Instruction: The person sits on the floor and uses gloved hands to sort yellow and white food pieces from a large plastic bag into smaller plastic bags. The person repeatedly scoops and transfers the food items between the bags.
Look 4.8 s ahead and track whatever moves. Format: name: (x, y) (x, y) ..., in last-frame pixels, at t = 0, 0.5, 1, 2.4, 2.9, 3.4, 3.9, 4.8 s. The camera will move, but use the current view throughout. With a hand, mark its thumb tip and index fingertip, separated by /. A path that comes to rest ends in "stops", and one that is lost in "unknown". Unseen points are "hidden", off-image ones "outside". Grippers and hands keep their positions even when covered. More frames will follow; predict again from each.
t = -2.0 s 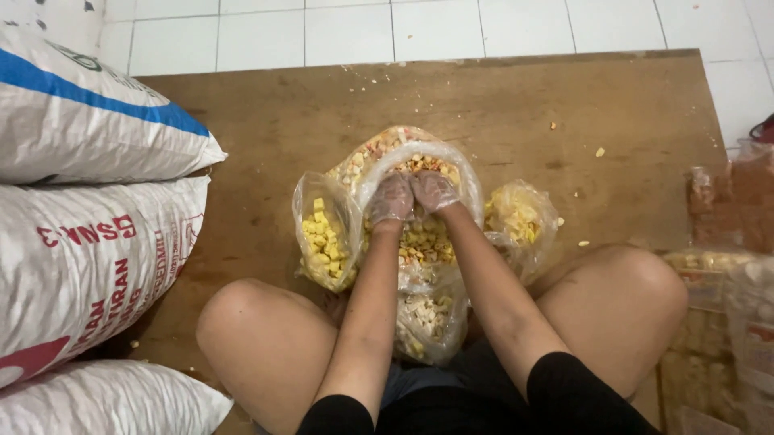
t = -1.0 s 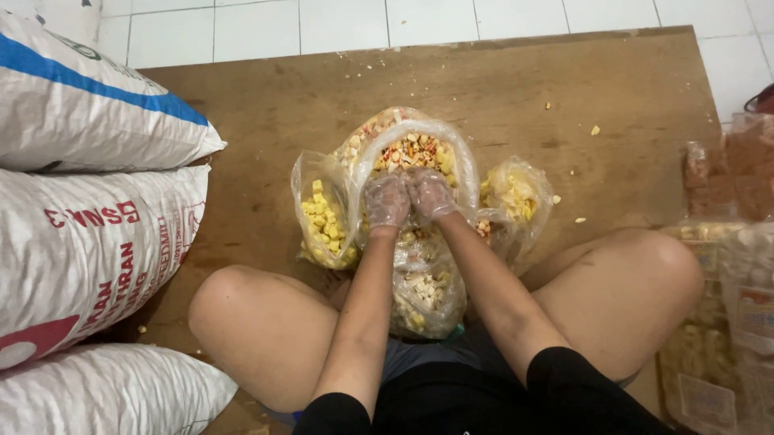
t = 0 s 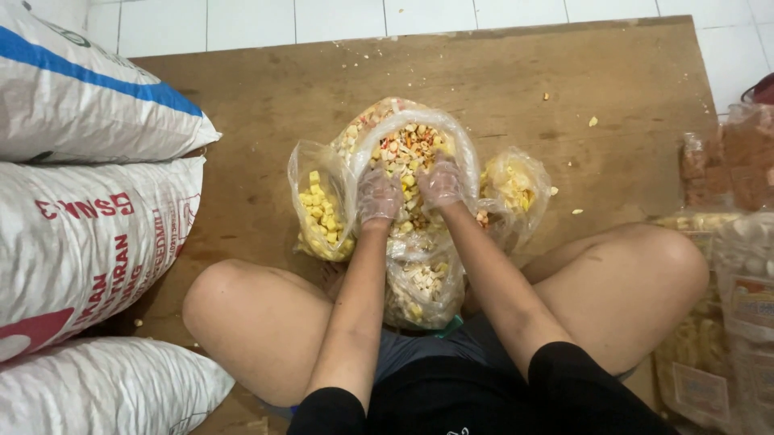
left hand: (399, 175)/(383, 166) (398, 178)/(393, 185) (402, 180)/(393, 189) (414, 180)/(381, 175) (401, 179)/(371, 171) (405, 178)/(378, 172) (406, 182)/(381, 168) (393, 186)/(392, 190)
right hand: (415, 171)/(434, 151) (403, 178)/(404, 168) (399, 179)/(399, 175) (408, 183)/(406, 169) (400, 183)/(400, 172) (398, 186)/(397, 169) (396, 187)/(396, 172) (413, 187)/(411, 171)

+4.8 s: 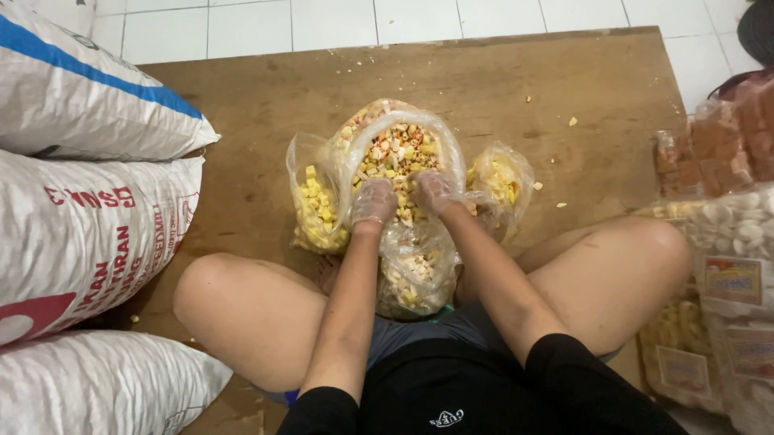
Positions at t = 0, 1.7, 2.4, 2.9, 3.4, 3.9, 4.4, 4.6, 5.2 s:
left hand: (391, 199)/(390, 202) (394, 165)/(390, 149) (382, 153)/(381, 156) (395, 204)/(388, 200) (385, 199)/(385, 201) (403, 162)/(396, 148) (388, 151)/(385, 138) (390, 155)/(385, 142) (366, 158)/(367, 163)
right hand: (410, 200)/(407, 185) (410, 128)/(405, 108) (407, 178)/(403, 168) (411, 199)/(410, 195) (411, 204)/(410, 205) (412, 149)/(413, 143) (419, 149)/(422, 147) (408, 186)/(407, 182) (411, 216)/(409, 213)

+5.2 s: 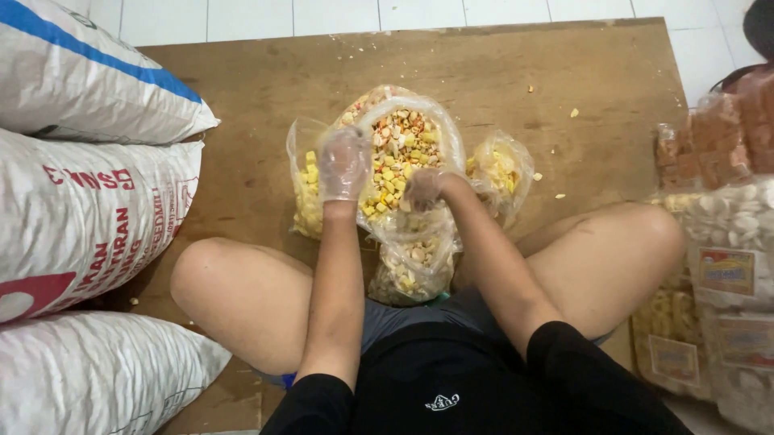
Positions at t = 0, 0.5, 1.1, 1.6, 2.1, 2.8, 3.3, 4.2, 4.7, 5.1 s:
left hand: (367, 144)/(368, 148) (394, 186)/(391, 188) (393, 178)/(392, 182) (392, 181)/(390, 182) (391, 181)/(390, 180) (388, 169)/(392, 169) (390, 150)/(389, 149) (381, 137)/(381, 135) (373, 134)/(390, 137) (396, 136)/(390, 133)
right hand: (412, 203)/(409, 201) (414, 193)/(421, 182) (417, 176)/(418, 170) (408, 184)/(415, 182) (412, 183)/(415, 180) (407, 173)/(407, 173) (405, 160)/(405, 150) (393, 125)/(395, 110) (389, 135)/(392, 125) (397, 141)/(393, 134)

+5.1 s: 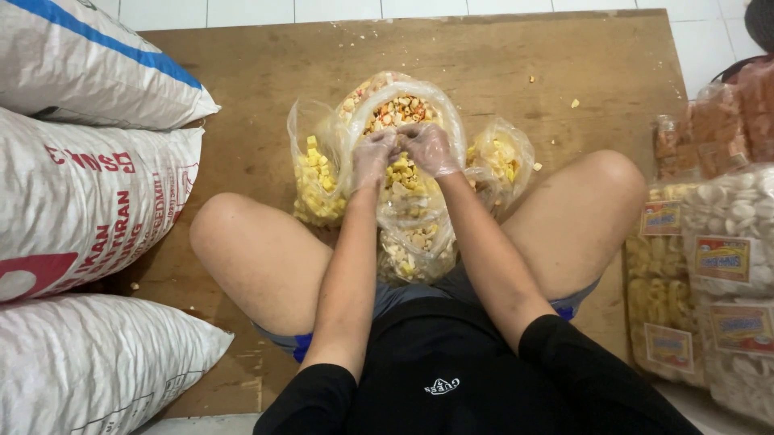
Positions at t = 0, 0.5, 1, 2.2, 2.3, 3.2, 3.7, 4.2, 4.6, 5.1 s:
yellow food cube: hidden hidden hidden hidden hidden hidden hidden hidden (391, 147) (345, 122)
left hand: (395, 134)/(390, 130) (335, 139)/(333, 136) (391, 147)/(394, 145) (395, 187)/(387, 188) (394, 187)/(387, 187) (385, 184)/(382, 188) (394, 156)/(394, 148) (323, 127)/(321, 122) (353, 133)/(345, 139) (388, 163)/(387, 161)
right hand: (396, 139)/(393, 131) (448, 139)/(447, 136) (486, 170)/(489, 172) (384, 154)/(392, 141) (387, 150)/(394, 138) (416, 181)/(422, 185) (405, 169)/(404, 162) (405, 171)/(399, 172) (388, 153)/(390, 144) (349, 131)/(350, 122)

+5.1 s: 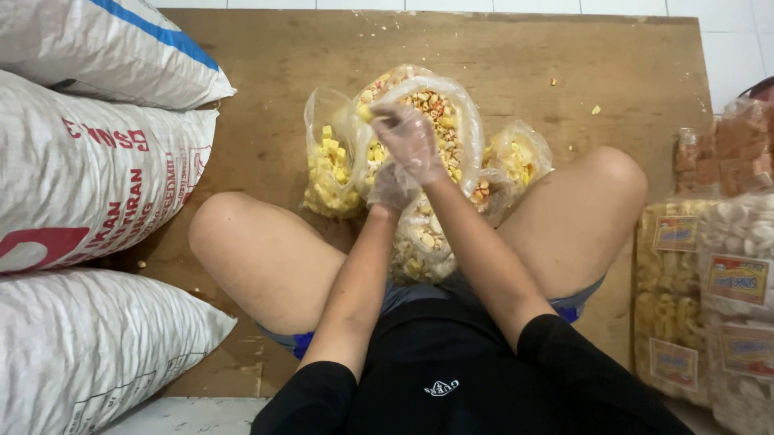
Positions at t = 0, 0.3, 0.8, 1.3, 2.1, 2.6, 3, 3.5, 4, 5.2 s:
left hand: (402, 157)/(401, 155) (397, 174)/(397, 174) (405, 178)/(401, 182) (407, 180)/(403, 185) (340, 132)/(341, 140) (353, 111)/(349, 110) (400, 148)/(406, 147) (400, 183)/(397, 185) (399, 174)/(398, 178) (338, 142)/(334, 140)
right hand: (367, 122)/(369, 113) (375, 136)/(371, 122) (420, 179)/(425, 167) (420, 169)/(421, 163) (395, 125)/(403, 119) (365, 136)/(360, 117) (409, 153)/(408, 143) (425, 167)/(426, 166) (422, 158)/(423, 158) (417, 118)/(418, 109)

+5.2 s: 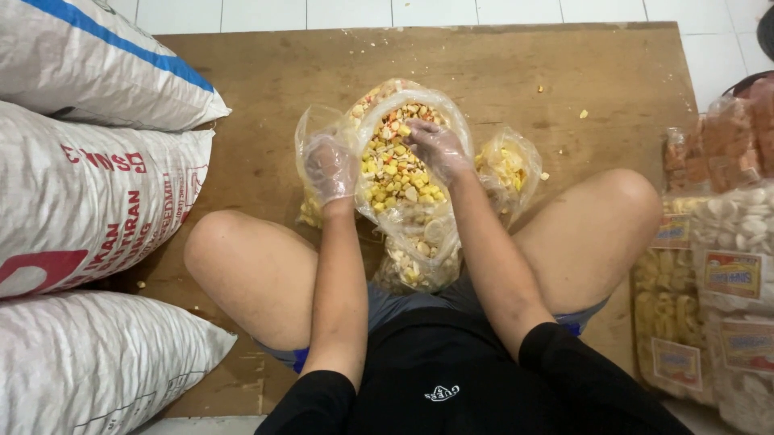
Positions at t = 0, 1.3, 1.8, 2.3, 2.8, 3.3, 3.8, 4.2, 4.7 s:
left hand: (333, 157)/(329, 156) (400, 193)/(395, 196) (397, 197)/(394, 201) (402, 180)/(403, 185) (340, 147)/(340, 145) (329, 121)/(325, 125) (380, 130)/(383, 134) (396, 182)/(392, 185) (391, 189)/(388, 194)
right hand: (409, 131)/(409, 122) (409, 192)/(413, 188) (407, 179)/(409, 177) (409, 165)/(408, 160) (385, 144)/(386, 133) (367, 151)/(367, 138) (384, 150)/(386, 139) (401, 195)/(401, 189) (411, 183)/(411, 180)

